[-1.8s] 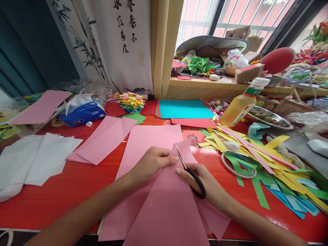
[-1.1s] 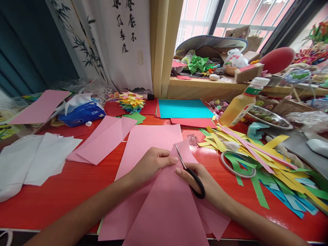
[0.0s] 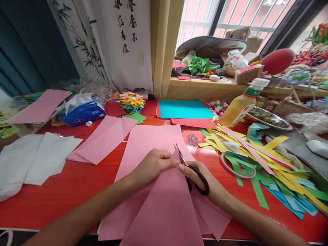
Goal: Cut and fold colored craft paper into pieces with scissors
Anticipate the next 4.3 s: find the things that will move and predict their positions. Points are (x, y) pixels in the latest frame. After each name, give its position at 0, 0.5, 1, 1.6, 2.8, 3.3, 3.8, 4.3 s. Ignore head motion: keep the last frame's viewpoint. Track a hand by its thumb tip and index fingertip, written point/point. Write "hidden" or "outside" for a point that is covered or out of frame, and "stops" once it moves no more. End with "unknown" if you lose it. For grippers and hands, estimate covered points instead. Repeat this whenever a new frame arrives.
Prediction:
black-handled scissors: (190, 171) (195, 164) (200, 144) stops
large creased pink paper sheet: (165, 205) (160, 194) (145, 189) (142, 191) (161, 194) stops
pink paper offcut strip: (206, 205) (206, 205) (206, 205) (198, 190) (147, 127) (157, 126) (156, 125) (154, 127)
pink paper strip with crease: (106, 140) (106, 140) (106, 140) (106, 140) (106, 140) (93, 142) (91, 143) (89, 144)
left hand: (180, 161)/(164, 168) (167, 143)/(164, 153) (143, 140)/(148, 130) (145, 143)/(152, 140) unknown
right hand: (177, 167)/(187, 181) (184, 158)/(184, 170) (200, 149)/(202, 138) (187, 165)/(201, 166) (167, 126)/(164, 118) (171, 128)/(172, 117) (166, 130)/(170, 118) (164, 136)/(162, 125)

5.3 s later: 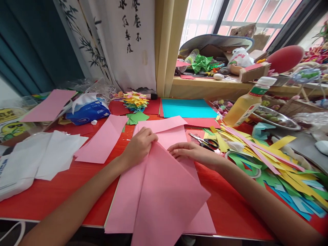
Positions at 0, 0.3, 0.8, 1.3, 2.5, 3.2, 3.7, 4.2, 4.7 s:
large creased pink paper sheet: (167, 193) (176, 161) (174, 144) (177, 149) (178, 142) (172, 123) (183, 127) (187, 150) (186, 189)
left hand: (150, 139)/(156, 143) (138, 127)/(145, 130) (135, 129)/(141, 132) (135, 131)/(144, 135) (151, 134)/(149, 114) (137, 124)/(142, 117) (152, 143)/(167, 137) (177, 191)/(187, 188) (164, 139)/(165, 133)
right hand: (175, 152)/(168, 153) (182, 142)/(173, 147) (196, 141)/(177, 127) (188, 143)/(179, 134) (200, 130)/(198, 130) (214, 117)/(194, 119) (203, 121)/(194, 119) (206, 118)/(193, 124) (175, 151)/(168, 147)

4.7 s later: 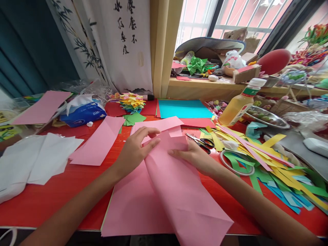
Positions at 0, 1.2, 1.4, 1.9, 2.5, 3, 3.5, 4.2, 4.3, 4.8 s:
large creased pink paper sheet: (182, 188) (172, 195) (172, 195) (173, 195) (173, 195) (173, 195) (175, 195) stops
left hand: (160, 139)/(161, 134) (170, 145)/(169, 150) (170, 145)/(168, 151) (172, 146)/(170, 152) (172, 147)/(169, 150) (171, 147)/(168, 151) (168, 147)/(166, 150) (168, 145)/(166, 147) (169, 145)/(167, 145) (167, 144)/(169, 143)
right hand: (171, 151)/(165, 148) (179, 142)/(162, 156) (183, 141)/(161, 154) (182, 142)/(161, 156) (181, 142)/(157, 156) (180, 143)/(157, 156) (167, 152)/(160, 166) (167, 154)/(165, 169) (168, 154)/(165, 169) (162, 167)/(159, 168)

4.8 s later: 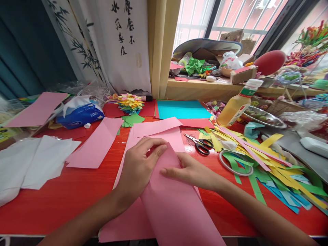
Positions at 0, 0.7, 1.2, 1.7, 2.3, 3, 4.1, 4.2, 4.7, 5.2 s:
large creased pink paper sheet: (176, 198) (186, 194) (191, 180) (198, 188) (196, 187) (163, 113) (175, 156) (175, 156) (164, 136) (174, 184)
left hand: (166, 146)/(167, 145) (162, 142)/(160, 145) (158, 144)/(160, 139) (159, 140)/(150, 152) (162, 154)/(155, 156) (131, 125)/(134, 122) (135, 148)/(144, 148) (133, 148)/(142, 151) (132, 142)/(142, 138) (157, 137)/(159, 124)
right hand: (161, 170)/(158, 170) (166, 157)/(173, 165) (177, 142)/(173, 150) (177, 143)/(171, 147) (176, 143)/(172, 151) (196, 125)/(188, 128) (200, 142)/(197, 146) (201, 143)/(201, 147) (206, 116)/(191, 116) (179, 139)/(175, 139)

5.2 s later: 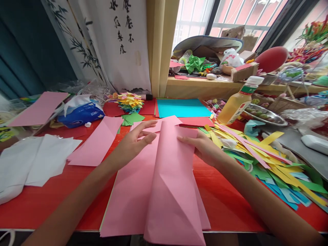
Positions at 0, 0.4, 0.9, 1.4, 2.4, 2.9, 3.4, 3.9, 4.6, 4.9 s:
large creased pink paper sheet: (173, 181) (169, 187) (169, 187) (180, 188) (189, 190) (189, 190) (188, 190) (187, 189) stops
left hand: (156, 134)/(158, 122) (162, 140)/(163, 130) (157, 136)/(157, 133) (160, 141)/(155, 139) (157, 142)/(152, 145) (159, 140)/(152, 144) (160, 140)/(153, 144) (158, 140)/(152, 144) (158, 139)/(152, 144) (156, 138)/(154, 142)
right hand: (178, 137)/(175, 137) (175, 141)/(171, 143) (177, 137)/(172, 139) (176, 138)/(183, 146) (178, 137)/(187, 146) (180, 135)/(179, 145) (181, 135)/(180, 145) (181, 134)/(180, 146) (183, 134)/(179, 140) (183, 132)/(185, 145)

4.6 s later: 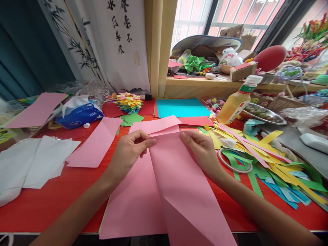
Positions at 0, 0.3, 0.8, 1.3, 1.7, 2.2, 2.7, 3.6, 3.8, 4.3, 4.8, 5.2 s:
large creased pink paper sheet: (184, 189) (185, 189) (185, 188) (187, 189) (188, 189) (187, 188) (190, 188) (183, 186) (183, 185) (187, 182) (183, 149) (192, 138)
left hand: (156, 139)/(151, 145) (154, 139)/(153, 143) (150, 138)/(152, 141) (154, 138)/(152, 145) (154, 138)/(153, 144) (152, 139)/(151, 144) (154, 138)/(154, 144) (154, 137)/(152, 146) (154, 137)/(152, 146) (163, 144)/(156, 152) (171, 157)/(163, 163) (170, 166)/(162, 170)
right hand: (182, 134)/(178, 141) (182, 133)/(184, 145) (185, 130)/(184, 142) (183, 131)/(181, 140) (185, 131)/(181, 137) (182, 132)/(179, 137) (186, 130)/(184, 134) (150, 132)/(153, 138) (151, 130)/(154, 136) (156, 121)/(159, 127) (178, 102)/(179, 108) (201, 89)/(200, 94)

